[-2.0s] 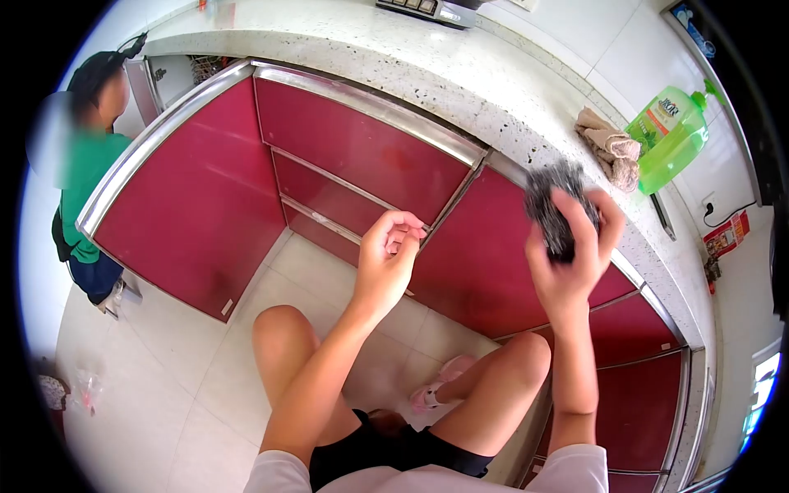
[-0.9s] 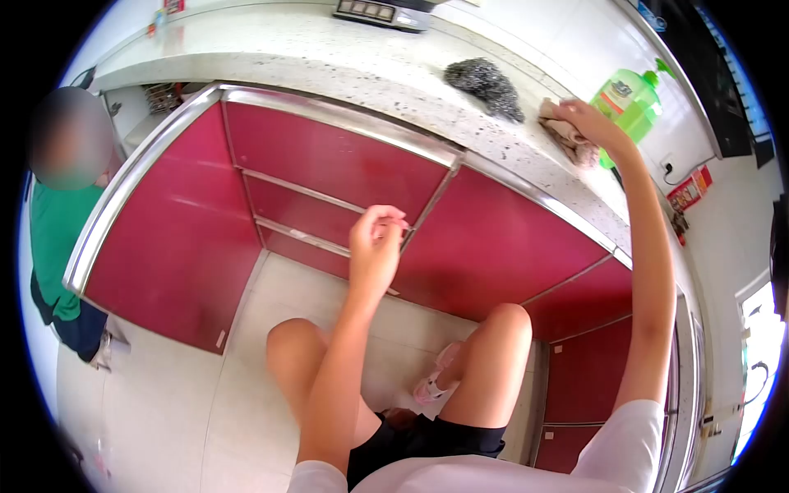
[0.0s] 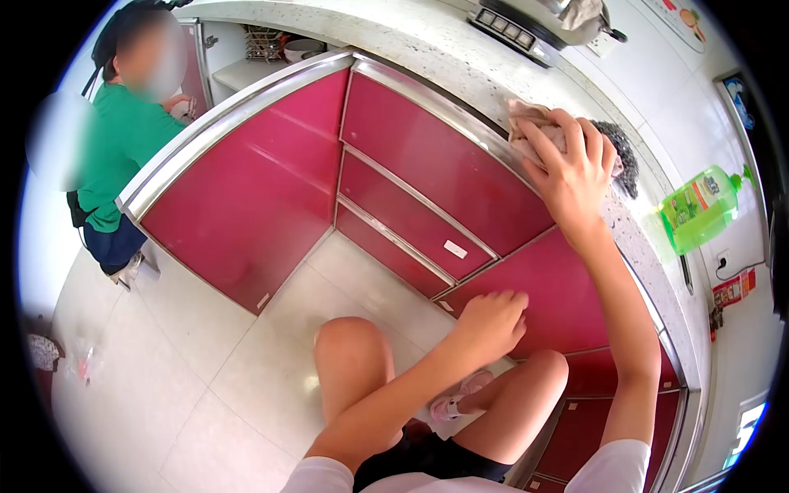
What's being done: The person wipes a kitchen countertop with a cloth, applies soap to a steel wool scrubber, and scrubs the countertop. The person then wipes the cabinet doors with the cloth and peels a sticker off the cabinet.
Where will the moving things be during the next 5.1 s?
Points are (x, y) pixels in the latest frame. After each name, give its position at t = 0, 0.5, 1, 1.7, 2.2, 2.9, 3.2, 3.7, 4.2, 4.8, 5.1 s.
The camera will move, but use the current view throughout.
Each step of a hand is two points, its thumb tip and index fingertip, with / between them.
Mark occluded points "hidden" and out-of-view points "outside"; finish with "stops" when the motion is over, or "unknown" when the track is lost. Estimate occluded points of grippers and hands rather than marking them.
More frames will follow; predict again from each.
steel wool scrubber: (618, 154) (618, 154) (618, 154) (618, 154) (618, 154) (618, 154) (618, 154) (618, 154) (613, 200) (509, 103) (539, 149)
beige cleaning cloth: (539, 132) (441, 58) (337, 9) (578, 193) (530, 131) (306, 3) (345, 23) (542, 94) stops
left hand: (519, 317)/(517, 308) (493, 356)/(488, 346) (477, 334)/(475, 325) (459, 334)/(445, 322) (486, 300)/(481, 287) (455, 296)/(441, 289) (464, 298)/(447, 281) (497, 315)/(481, 302) (513, 292)/(510, 279) (490, 293)/(488, 284) (494, 297)/(490, 284)
right hand: (537, 156)/(526, 120) (416, 70)/(406, 57) (310, 28)/(313, 20) (584, 212)/(581, 196) (523, 142)/(514, 127) (280, 23)/(283, 15) (335, 34)/(325, 27) (617, 127)/(623, 124) (615, 226)/(619, 196) (521, 113)/(521, 93) (539, 147)/(537, 133)

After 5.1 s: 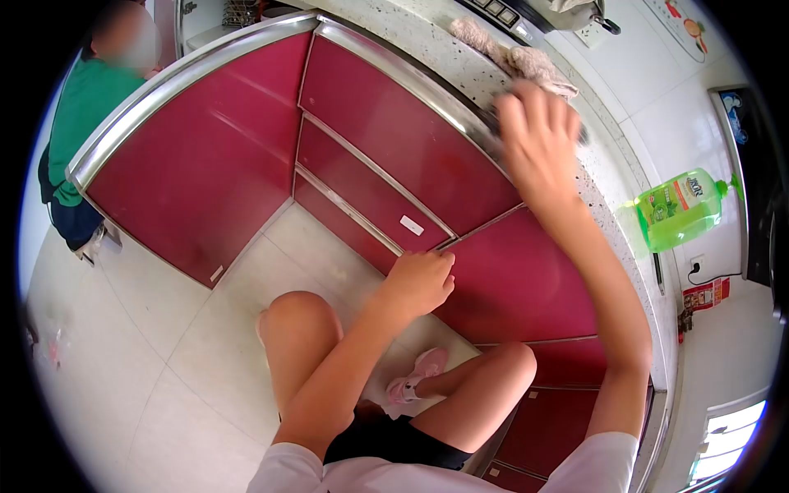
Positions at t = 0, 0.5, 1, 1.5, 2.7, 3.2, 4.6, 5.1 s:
steel wool scrubber: (505, 120) (520, 110) (533, 150) (629, 171) (722, 202) (730, 214) (728, 212) (735, 258)
left hand: (448, 278)/(445, 264) (440, 293)/(433, 275) (414, 290)/(402, 270) (465, 289)/(469, 277) (720, 181)/(734, 182) (721, 174)/(734, 182) (725, 176)/(738, 178) (678, 274)/(682, 286)
right hand: (506, 117)/(503, 101) (502, 124)/(500, 108) (527, 153)/(529, 141) (637, 174)/(651, 150) (730, 197)/(725, 196) (735, 207)/(728, 207) (737, 209)/(731, 205) (754, 266)/(748, 246)

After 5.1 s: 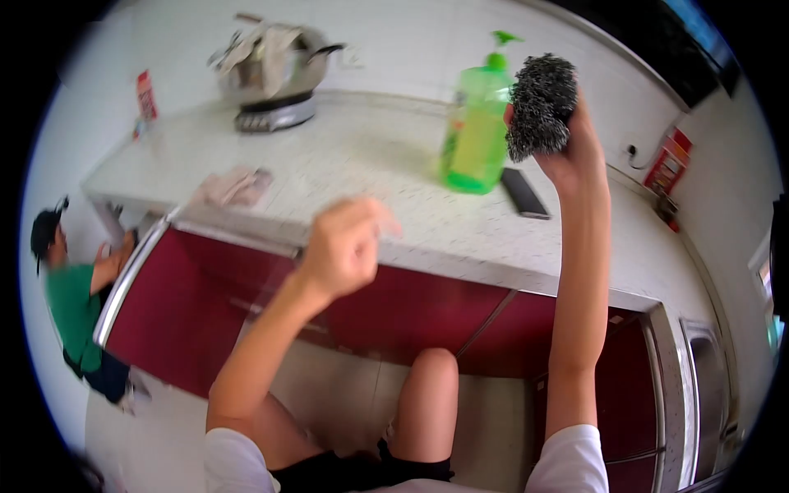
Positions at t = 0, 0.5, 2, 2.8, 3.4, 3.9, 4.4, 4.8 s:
steel wool scrubber: (541, 105) (231, 238) (205, 198) (214, 199) (216, 205) (274, 233) (185, 210) (162, 196)
left hand: (363, 226)/(388, 228) (340, 382)/(344, 380) (331, 361)/(331, 359) (332, 369)/(332, 366) (330, 373)/(327, 370) (329, 374)/(329, 370) (329, 366)/(334, 365) (275, 333)/(274, 329)
right hand: (575, 76)/(537, 72) (235, 247)/(219, 224) (184, 221)/(177, 215) (191, 222)/(183, 216) (193, 226)/(185, 218) (264, 233)/(256, 226) (183, 219)/(174, 214) (155, 214)/(149, 212)

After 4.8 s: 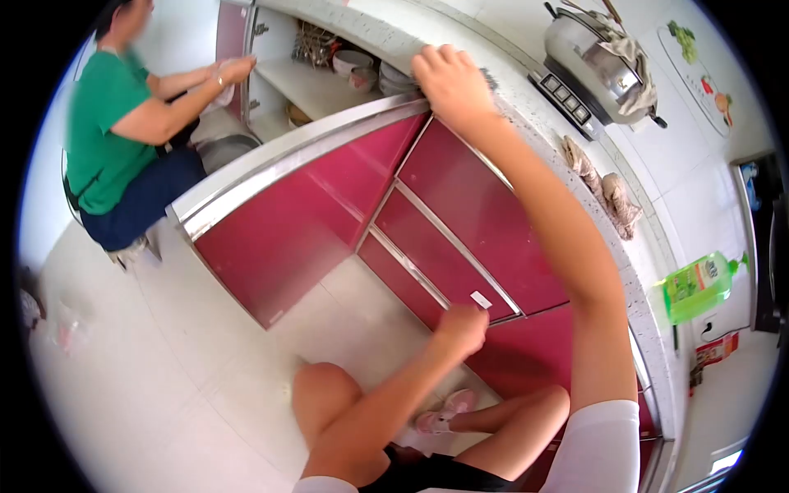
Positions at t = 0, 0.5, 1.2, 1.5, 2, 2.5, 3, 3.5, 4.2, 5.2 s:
steel wool scrubber: (475, 78) (462, 89) (540, 142) (537, 147) (528, 147) (515, 141) (451, 84) (424, 65) (441, 82) (445, 87)
left hand: (477, 333)/(472, 327) (368, 213)/(376, 194) (366, 242)/(344, 193) (320, 265)/(261, 224) (154, 223)/(143, 195) (156, 212)/(170, 193) (149, 230)/(171, 215) (146, 229)/(166, 213) (149, 229)/(167, 211) (138, 224)/(151, 202)
right hand: (432, 82)/(426, 72) (465, 91)/(455, 72) (543, 155)/(539, 133) (544, 153)/(544, 136) (523, 156)/(522, 128) (515, 151)/(513, 122) (457, 84)/(452, 65) (428, 69)/(421, 47) (455, 77)/(444, 67) (458, 80)/(436, 69)

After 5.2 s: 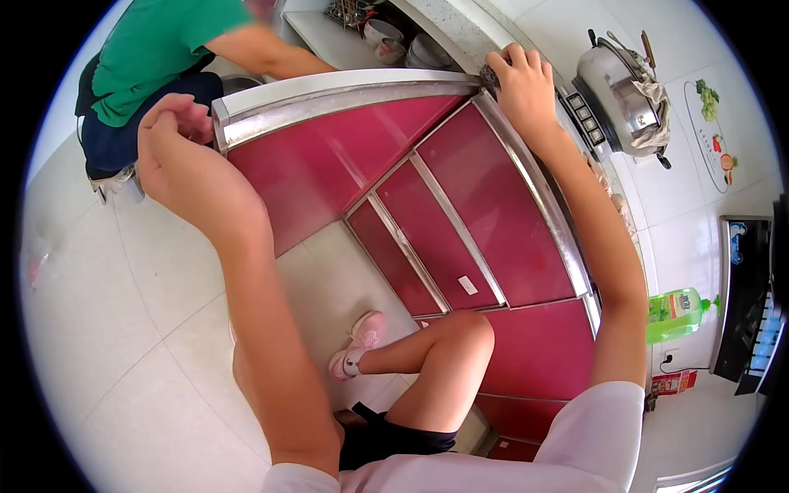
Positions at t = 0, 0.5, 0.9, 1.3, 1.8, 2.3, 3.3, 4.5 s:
steel wool scrubber: (493, 78) (493, 68) (479, 53) (465, 36) (488, 63) (495, 73) (455, 12) (467, 28)
left hand: (166, 117)/(190, 96) (173, 125)/(194, 104) (170, 130)/(192, 110) (170, 125)/(191, 105) (171, 129)/(190, 107) (177, 111)/(198, 93) (184, 114)/(212, 103) (183, 118)/(206, 102)
right hand: (507, 75)/(490, 60) (495, 72)/(489, 51) (482, 57)/(476, 38) (472, 42)/(462, 22) (494, 65)/(481, 48) (505, 73)/(492, 61) (442, 15)/outside (455, 28)/(451, 13)

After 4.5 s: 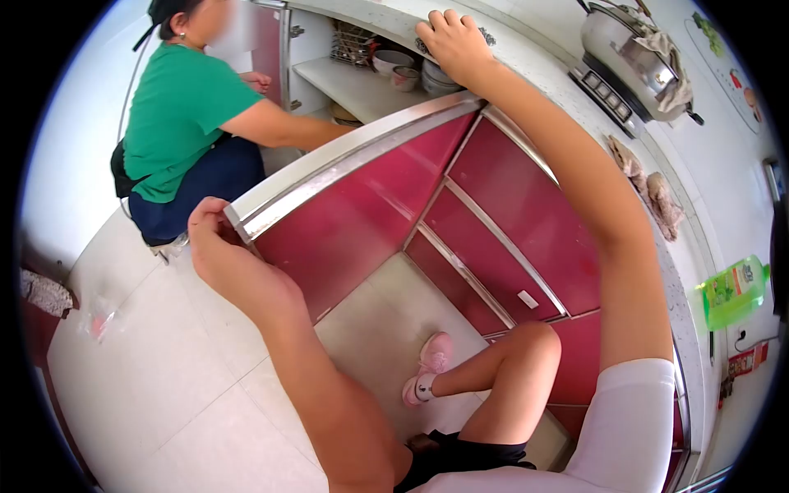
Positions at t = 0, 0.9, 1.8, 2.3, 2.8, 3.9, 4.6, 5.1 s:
steel wool scrubber: (451, 41) (426, 27) (616, 209) (475, 280) (524, 323) (442, 326) (615, 299) (653, 264)
left hand: (205, 213)/(220, 194) (200, 223)/(212, 203) (191, 264)/(193, 239) (453, 253)/(458, 245) (456, 274)/(456, 264) (400, 250)/(399, 232) (494, 290)/(496, 288) (523, 310)/(527, 309)
right hand: (440, 45)/(429, 32) (416, 31)/(407, 19) (617, 228)/(609, 211) (459, 279)/(463, 264) (562, 307)/(529, 301) (460, 299)/(443, 301) (604, 291)/(630, 276) (643, 270)/(648, 253)

